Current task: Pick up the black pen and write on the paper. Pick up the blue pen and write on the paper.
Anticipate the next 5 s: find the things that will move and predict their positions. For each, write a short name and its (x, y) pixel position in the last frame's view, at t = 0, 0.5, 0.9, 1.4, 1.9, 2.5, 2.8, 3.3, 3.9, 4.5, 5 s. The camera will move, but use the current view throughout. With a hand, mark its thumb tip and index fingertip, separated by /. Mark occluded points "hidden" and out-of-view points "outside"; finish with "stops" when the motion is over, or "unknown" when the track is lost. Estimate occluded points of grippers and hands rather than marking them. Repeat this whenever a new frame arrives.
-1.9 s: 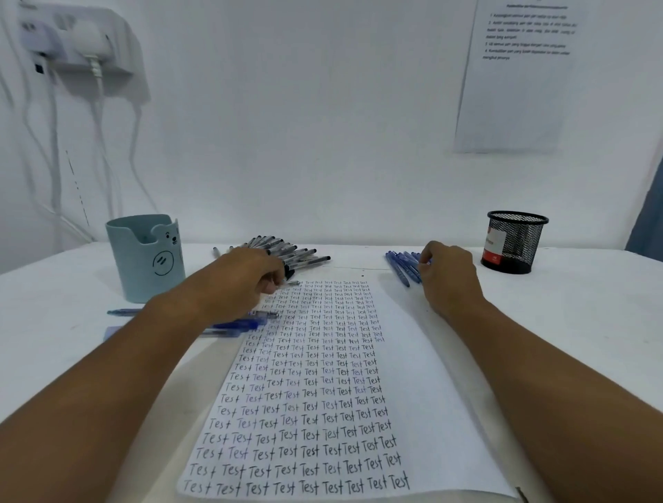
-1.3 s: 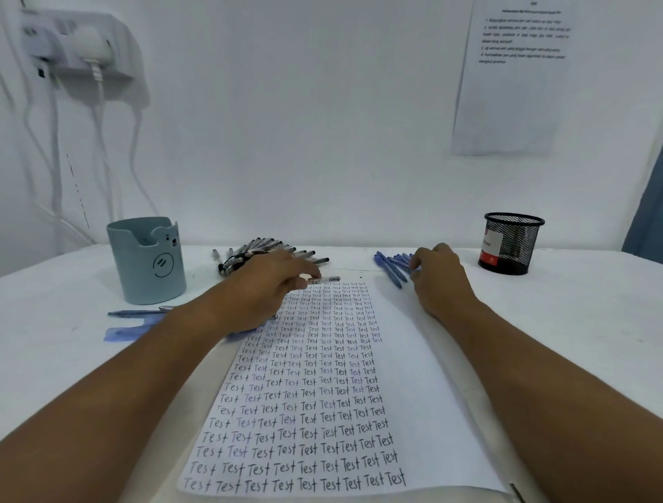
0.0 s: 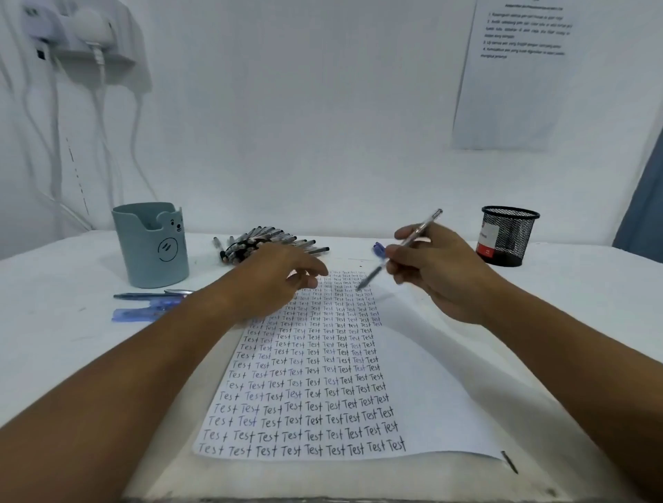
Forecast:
clear white pen with silver end: (400, 249) (415, 283) (415, 283) (415, 284) (421, 282) (445, 229) (600, 293) outside hidden hidden hidden
left hand: (309, 278)/(327, 274) (337, 316)/(342, 307) (337, 315)/(343, 306) (337, 315)/(345, 305) (338, 315)/(344, 306) (371, 267)/(379, 213) (558, 277)/(544, 279) outside outside outside (643, 357)/(632, 355)
right hand: (389, 249)/(397, 239) (387, 310)/(406, 282) (386, 311)/(404, 283) (389, 311)/(405, 281) (393, 309)/(411, 280) (453, 263)/(458, 279) (657, 312)/(616, 289) outside outside outside outside

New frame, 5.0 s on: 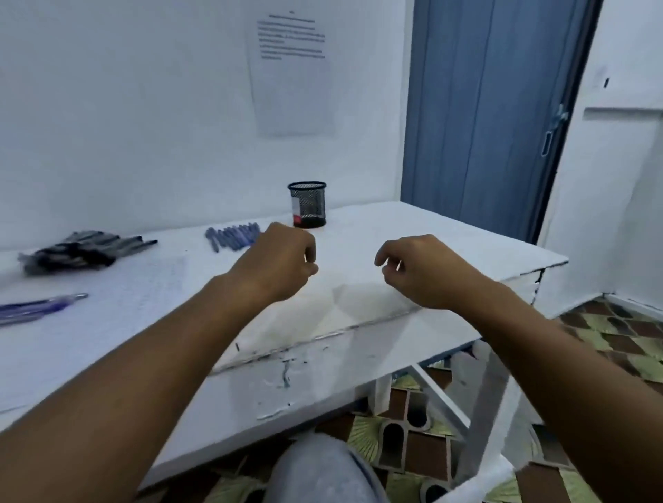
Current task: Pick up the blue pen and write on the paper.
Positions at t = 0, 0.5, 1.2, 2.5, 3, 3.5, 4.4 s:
clear pen with dark ink: (64, 298) (64, 298) (86, 259) (124, 214) (160, 240) (151, 247) (154, 246)
left hand: (319, 262)/(313, 263) (68, 275)/(88, 275) (93, 268)/(109, 271) (122, 237)/(130, 238) (143, 275)/(154, 272) (146, 282)/(158, 278) (143, 280)/(150, 267)
right hand: (385, 264)/(375, 263) (208, 256)/(205, 257) (159, 258)/(157, 253) (178, 201)/(176, 209) (176, 270)/(188, 246) (172, 277)/(183, 256) (175, 279)/(184, 256)

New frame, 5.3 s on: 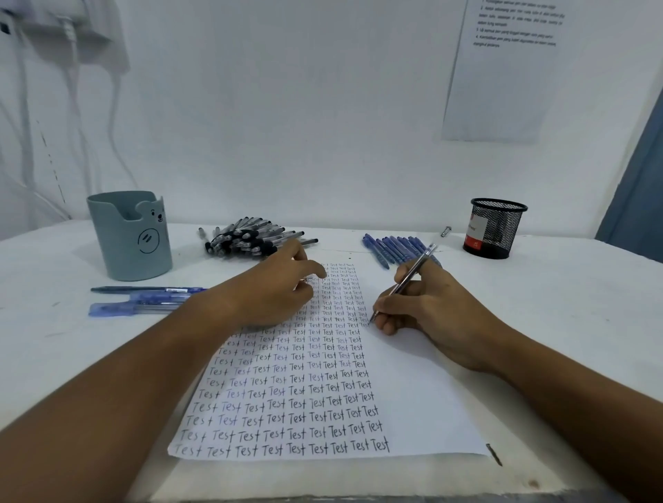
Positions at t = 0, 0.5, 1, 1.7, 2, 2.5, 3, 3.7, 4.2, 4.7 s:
clear pen with dark ink: (409, 275) (413, 216) (390, 239) (367, 234) (384, 204) hidden hidden hidden hidden hidden
blue retractable pen: (148, 289) (148, 289) (148, 289) (148, 289) (148, 289) (148, 289) (188, 290) (287, 250) (306, 253) (333, 229)
clear pen cap: hidden (313, 271) (324, 267) (327, 250) (342, 228) hidden hidden hidden hidden hidden
left hand: (315, 277)/(332, 265) (311, 264)/(319, 258) (307, 263)/(318, 265) (310, 254)/(314, 251) (320, 239)/(320, 236) (206, 270)/(226, 280) (187, 276)/(213, 283) (282, 253)/(295, 251) (299, 252)/(302, 242) (289, 256)/(300, 254)
right hand: (379, 304)/(397, 279) (396, 217)/(395, 223) (377, 245)/(401, 226) (365, 233)/(369, 225) (356, 218)/(348, 219) (400, 245)/(400, 256) (385, 248)/(399, 260) (322, 257)/(321, 253) (318, 255)/(317, 251) (363, 208)/(360, 209)

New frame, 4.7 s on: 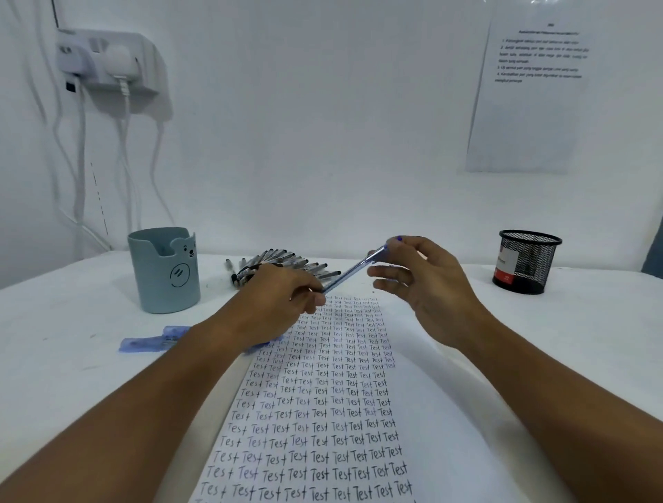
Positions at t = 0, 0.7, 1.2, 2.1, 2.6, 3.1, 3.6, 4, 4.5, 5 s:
blue retractable pen: (357, 268) (434, 278) (436, 310) (430, 322) (431, 320) (437, 318) (434, 316) (417, 275) (419, 287) (425, 262)
light blue stick pen: (178, 332) (178, 332) (178, 332) (178, 332) (178, 332) (178, 332) (178, 332) (178, 332) (257, 337) (287, 316)
left hand: (313, 292)/(324, 290) (346, 330)/(355, 318) (361, 351)/(372, 337) (358, 353)/(370, 341) (357, 353)/(370, 342) (359, 352)/(371, 341) (314, 312)/(336, 312) (253, 320)/(269, 327) (254, 323)/(271, 330) (270, 304)/(283, 319)
right hand: (388, 245)/(385, 246) (425, 249)/(423, 245) (405, 322)/(416, 300) (396, 356)/(410, 333) (398, 358)/(410, 335) (403, 355)/(418, 330) (402, 353)/(414, 333) (408, 252)/(397, 287) (406, 258)/(390, 272) (437, 273)/(425, 275)

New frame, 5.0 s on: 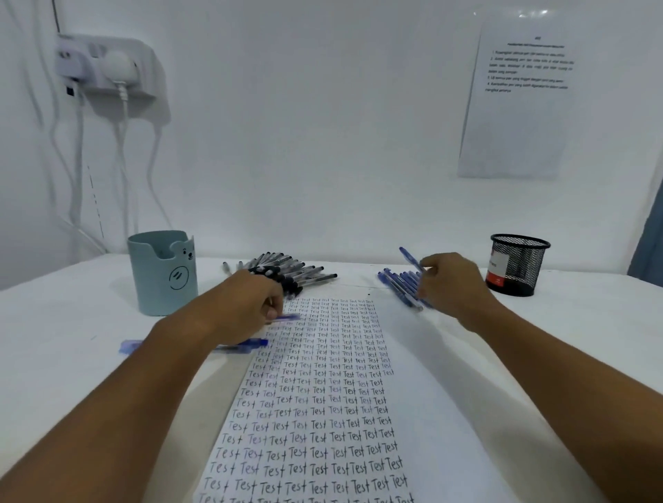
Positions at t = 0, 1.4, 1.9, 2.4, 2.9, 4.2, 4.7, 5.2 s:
light blue stick pen: (284, 317) (340, 285) (361, 267) (410, 293) (424, 337) (427, 341) (434, 339) (432, 337)
translucent blue pen cap: hidden (307, 298) (306, 299) (305, 300) (318, 340) (319, 345) (318, 344) (322, 321)
left hand: (266, 306)/(279, 320) (328, 290)/(319, 300) (340, 275)/(339, 282) (327, 298)/(324, 301) (361, 353)/(367, 344) (361, 355)/(367, 345) (361, 353)/(367, 344) (349, 329)/(359, 303)
right hand: (429, 275)/(417, 277) (376, 272)/(371, 271) (371, 256)/(359, 262) (399, 290)/(409, 281) (395, 354)/(408, 331) (396, 362)/(412, 339) (403, 360)/(420, 333) (400, 359)/(414, 337)

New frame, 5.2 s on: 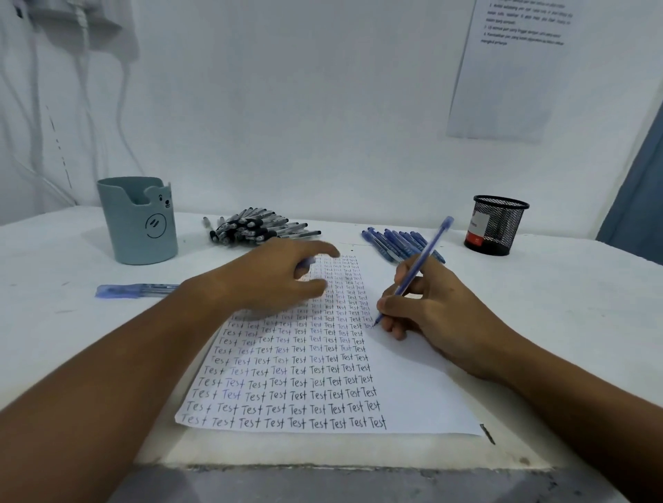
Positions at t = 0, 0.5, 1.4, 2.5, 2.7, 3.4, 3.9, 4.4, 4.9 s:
light blue stick pen: (413, 271) (400, 233) (372, 235) (397, 232) hidden hidden hidden hidden hidden
translucent blue pen cap: (306, 263) (321, 255) (329, 245) hidden hidden hidden hidden hidden hidden
clear retractable pen with dark blue top: (161, 286) (161, 286) (161, 286) (204, 289) (210, 288) (305, 246) (314, 243) (332, 220) (409, 250)
left hand: (333, 277)/(344, 253) (303, 257)/(325, 254) (307, 252)/(320, 254) (225, 289)/(237, 288) (230, 284)/(240, 285) (292, 247)/(305, 243) (310, 249)/(312, 241) (319, 247)/(313, 235) (321, 274)/(326, 269)
right hand: (381, 304)/(395, 284) (382, 233)/(404, 219) (371, 234)/(381, 225) (407, 242)/(412, 252) (406, 245)/(408, 243) (325, 249)/(323, 243) (328, 245)/(325, 241) (345, 216)/(338, 211) (407, 210)/(404, 199)

